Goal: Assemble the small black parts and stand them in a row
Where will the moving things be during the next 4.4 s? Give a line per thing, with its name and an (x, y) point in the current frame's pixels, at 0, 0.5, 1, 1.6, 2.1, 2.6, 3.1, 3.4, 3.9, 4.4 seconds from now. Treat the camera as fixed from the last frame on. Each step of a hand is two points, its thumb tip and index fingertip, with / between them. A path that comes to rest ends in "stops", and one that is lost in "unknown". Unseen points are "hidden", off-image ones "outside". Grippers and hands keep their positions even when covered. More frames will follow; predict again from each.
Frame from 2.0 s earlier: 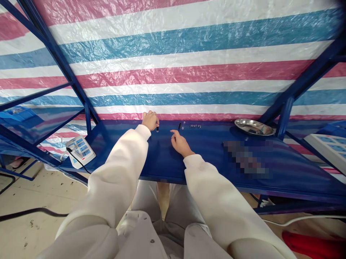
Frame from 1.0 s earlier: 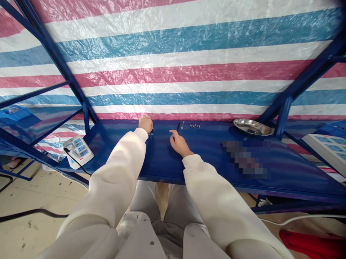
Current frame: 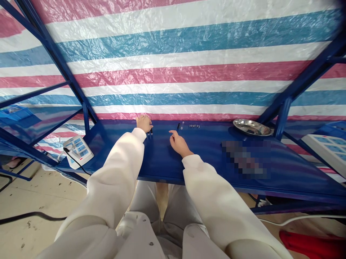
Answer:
small black cylindrical part: (178, 127) (178, 127) (179, 126) (166, 132) (170, 137) (169, 135) (171, 135) (172, 135) (168, 136) (167, 137)
left hand: (152, 126)/(152, 125) (168, 138)/(169, 140) (167, 138)/(167, 142) (164, 137)/(165, 128) (163, 134)/(162, 131) (163, 134)/(162, 133) (164, 135)/(163, 135) (164, 135)/(163, 136) (167, 137)/(166, 136) (168, 139)/(167, 138)
right hand: (172, 137)/(169, 132) (182, 132)/(182, 130) (177, 130)/(182, 129) (168, 135)/(169, 137) (169, 136)/(168, 136) (170, 136)/(169, 135) (172, 136)/(170, 134) (173, 135)/(171, 133) (170, 139)/(168, 131) (170, 139)/(168, 132)

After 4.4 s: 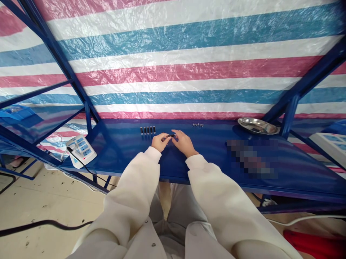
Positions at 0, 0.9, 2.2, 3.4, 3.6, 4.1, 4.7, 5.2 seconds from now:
small black cylindrical part: (170, 136) (169, 134) (158, 129) (158, 129) (158, 129) (158, 129) hidden hidden
left hand: (171, 137)/(170, 137) (169, 135)/(169, 133) (158, 127)/(158, 127) (169, 143)/(171, 141) (169, 143)/(172, 142) (169, 143)/(172, 141) (162, 132)/(156, 122) (160, 129)/(158, 126)

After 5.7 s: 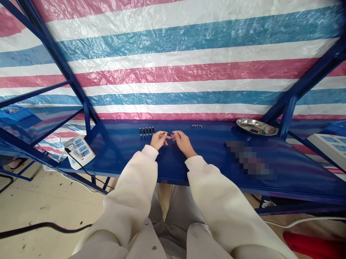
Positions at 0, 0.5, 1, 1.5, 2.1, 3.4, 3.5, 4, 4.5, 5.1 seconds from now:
small black cylindrical part: (165, 135) (169, 135) (171, 135) (171, 135) (170, 136) (169, 135) (169, 135) (175, 130) (180, 124) (179, 126)
left hand: (168, 132)/(168, 134) (171, 135)/(168, 135) (170, 133)/(167, 137) (168, 132)/(165, 140) (166, 131)/(164, 143) (169, 135)/(166, 135) (170, 136)/(167, 136) (168, 138)/(168, 136) (171, 142)/(171, 145) (172, 142)/(171, 146)
right hand: (175, 132)/(172, 134) (174, 132)/(174, 135) (174, 132)/(174, 135) (173, 132)/(173, 135) (173, 132)/(172, 135) (171, 136)/(170, 136) (169, 137)/(169, 138) (174, 133)/(176, 135) (180, 126)/(181, 127) (181, 127)/(181, 127)

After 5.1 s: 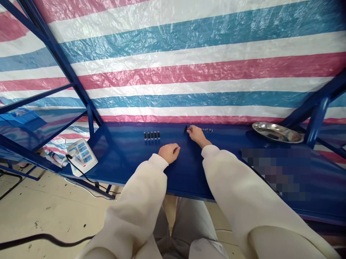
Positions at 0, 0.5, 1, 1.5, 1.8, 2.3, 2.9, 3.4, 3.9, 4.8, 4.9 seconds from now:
small black cylindrical part: (159, 135) (159, 135) (160, 135) (161, 135) (170, 138) (173, 142) (177, 142) stops
left hand: (179, 148)/(178, 152) (173, 145)/(173, 140) (164, 139)/(157, 129) (162, 138)/(161, 132) (167, 137)/(168, 136) (177, 140)/(174, 138) (175, 140)/(176, 139) (173, 139)/(175, 143) unknown
right hand: (188, 131)/(187, 130) (190, 133)/(190, 130) (180, 140)/(177, 139) (179, 143)/(175, 143) (180, 141)/(178, 142) (187, 136)/(185, 146) (186, 136)/(185, 146) (185, 136)/(184, 147) (184, 137)/(183, 146) (178, 143)/(177, 142) (180, 144)/(178, 143)

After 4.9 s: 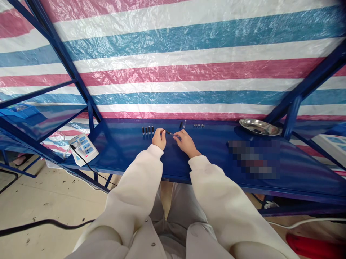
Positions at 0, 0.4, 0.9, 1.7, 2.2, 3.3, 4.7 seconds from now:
small black cylindrical part: (172, 134) (171, 135) (172, 134) (181, 124) stops
small black cylindrical part: (152, 129) (152, 129) (152, 129) (152, 129) (152, 129) (152, 130) (168, 134)
left hand: (163, 131)/(165, 131) (168, 135)/(169, 135) (167, 136)/(168, 134) (169, 138)/(171, 138) (169, 138)/(171, 138) (159, 133)/(151, 123) (174, 135)/(171, 133)
right hand: (175, 137)/(173, 137) (173, 136)/(172, 136) (172, 135)/(174, 137) (181, 128)/(182, 128) (185, 129)/(184, 129) (177, 132)/(179, 135) (180, 130)/(180, 138)

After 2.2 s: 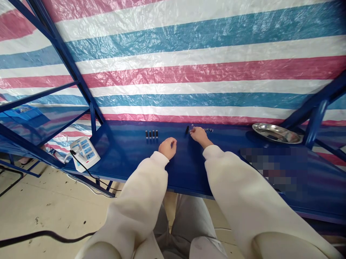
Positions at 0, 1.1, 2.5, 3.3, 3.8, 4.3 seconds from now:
small black cylindrical part: (157, 134) (157, 135) (174, 141) (185, 138) (179, 142) (178, 142)
left hand: (174, 143)/(177, 143) (164, 137)/(155, 126) (181, 140)/(176, 138) (172, 134)/(170, 138) (176, 137)/(173, 138) (176, 139)/(176, 139)
right hand: (191, 133)/(190, 133) (184, 137)/(186, 141) (188, 136)/(186, 144) (193, 134)/(188, 140) (180, 141)/(179, 142) (177, 145)/(175, 144)

